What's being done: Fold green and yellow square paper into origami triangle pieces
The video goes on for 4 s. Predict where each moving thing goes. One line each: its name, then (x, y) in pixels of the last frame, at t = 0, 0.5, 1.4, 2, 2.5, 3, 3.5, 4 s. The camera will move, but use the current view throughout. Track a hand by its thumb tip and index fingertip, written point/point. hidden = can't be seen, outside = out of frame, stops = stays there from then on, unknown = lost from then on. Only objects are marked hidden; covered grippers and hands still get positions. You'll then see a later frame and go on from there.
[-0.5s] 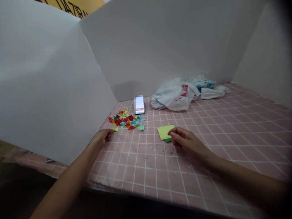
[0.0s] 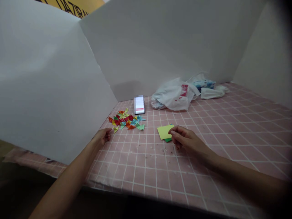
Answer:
right hand: (169, 132)/(172, 136) (173, 128)/(175, 131) (171, 128)/(174, 132) (171, 129)/(173, 133) (174, 126)/(174, 129) (175, 137)/(172, 136) (175, 133)/(173, 135) (170, 135)/(168, 135)

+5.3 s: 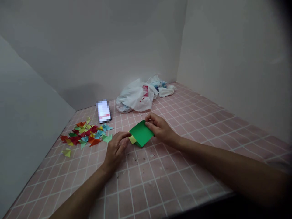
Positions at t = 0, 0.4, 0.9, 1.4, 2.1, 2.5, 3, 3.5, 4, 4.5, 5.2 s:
green paper sheet with creases: (141, 133) (134, 142) (135, 142) (135, 144) (134, 144) (136, 143) (132, 140) (133, 142) (134, 142) (134, 138) (122, 134)
left hand: (128, 138)/(132, 136) (129, 139)/(128, 138) (130, 142)/(131, 133) (129, 141)/(129, 135) (129, 141)/(127, 133) (122, 138)/(125, 132) (125, 141)/(125, 143) (125, 138)/(125, 146) (125, 137)/(131, 142) (126, 140)/(132, 137) (121, 138)/(120, 138)
right hand: (145, 123)/(147, 123) (138, 139)/(142, 140) (138, 133)/(142, 139) (138, 131)/(140, 138) (137, 139)/(139, 140) (138, 134)/(143, 138) (140, 128)/(141, 134) (139, 134)/(142, 138) (141, 133)/(143, 138) (142, 130)/(144, 135) (144, 126)/(146, 131)

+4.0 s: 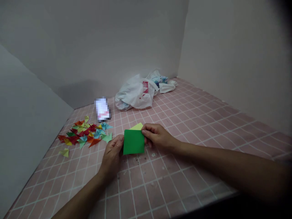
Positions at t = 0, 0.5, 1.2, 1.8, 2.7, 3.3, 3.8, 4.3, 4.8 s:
green paper sheet with creases: (134, 142) (134, 137) (121, 133) (135, 144) (135, 145) (136, 144) (136, 151) (135, 149) (138, 153)
left hand: (125, 136)/(131, 141) (126, 140)/(132, 136) (120, 137)/(120, 138) (128, 142)/(123, 147) (125, 144)/(126, 145) (124, 143)/(125, 143) (136, 145)/(136, 152) (133, 142)/(131, 151) (137, 146)/(134, 154)
right hand: (141, 132)/(144, 137) (142, 128)/(145, 133) (144, 124)/(147, 129) (138, 139)/(140, 138) (144, 140)/(141, 142) (147, 141)/(144, 146) (144, 146)/(140, 147) (139, 137)/(138, 138) (136, 146)/(139, 147)

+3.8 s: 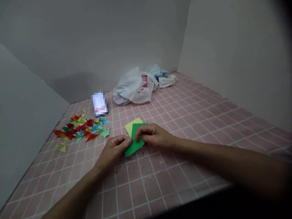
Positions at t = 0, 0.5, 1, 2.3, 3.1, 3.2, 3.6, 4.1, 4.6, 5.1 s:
green paper sheet with creases: (134, 146) (133, 143) (135, 148) (133, 141) (135, 147) (135, 148) (134, 144) (135, 141) (134, 143) (135, 138)
left hand: (134, 139)/(133, 146) (131, 137)/(128, 146) (134, 140)/(131, 148) (132, 140)/(131, 143) (134, 143)/(134, 148) (134, 143)/(135, 148) (130, 141)/(132, 143) (131, 142)/(134, 137) (130, 141)/(132, 143) (129, 137)/(129, 142)
right hand: (142, 140)/(138, 141) (137, 132)/(136, 133) (134, 141)/(137, 142) (134, 139)/(140, 138) (133, 140)/(138, 140) (134, 139)/(138, 140) (134, 138)/(139, 139) (135, 136)/(140, 136) (135, 136)/(139, 137) (138, 129)/(143, 131)

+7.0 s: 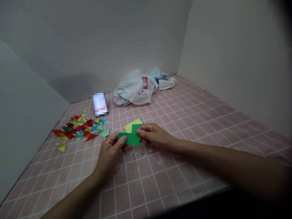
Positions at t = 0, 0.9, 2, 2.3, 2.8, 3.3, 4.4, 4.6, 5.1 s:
green paper sheet with creases: (130, 139) (131, 140) (133, 141) (135, 148) (129, 139) (131, 143) (122, 131) (121, 132) (129, 121)
left hand: (127, 137)/(125, 143) (127, 134)/(124, 144) (124, 134)/(123, 141) (131, 139)/(129, 149) (125, 134)/(125, 142) (130, 138)/(128, 143) (123, 128)/(121, 132) (122, 130)/(118, 133) (129, 115)/(126, 120)
right hand: (133, 132)/(142, 140) (133, 135)/(142, 138) (135, 136)/(139, 139) (133, 142)/(138, 144) (132, 139)/(139, 140) (136, 134)/(141, 140) (139, 116)/(140, 112) (140, 113)/(141, 117) (128, 112)/(130, 115)

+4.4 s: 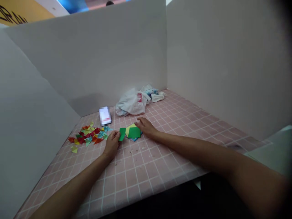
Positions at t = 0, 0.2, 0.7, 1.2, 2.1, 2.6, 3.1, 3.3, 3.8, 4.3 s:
green paper sheet with creases: (122, 134) (121, 135) (127, 126) (128, 130) (126, 129) stops
left hand: (122, 131)/(121, 136) (121, 132)/(119, 136) (127, 122)/(125, 126) (128, 125)/(127, 128) (124, 126)/(124, 126) (124, 125)/(123, 125) (125, 124)/(123, 124) (124, 124)/(122, 123) (124, 123)/(120, 123) (124, 123)/(119, 123)
right hand: (134, 123)/(136, 120) (135, 120)/(137, 123) (126, 120)/(128, 122) (129, 126)/(129, 124) (130, 124)/(129, 123) (131, 124)/(129, 124) (130, 124)/(128, 122) (130, 124)/(128, 122) (129, 123)/(128, 120) (127, 118)/(128, 122)

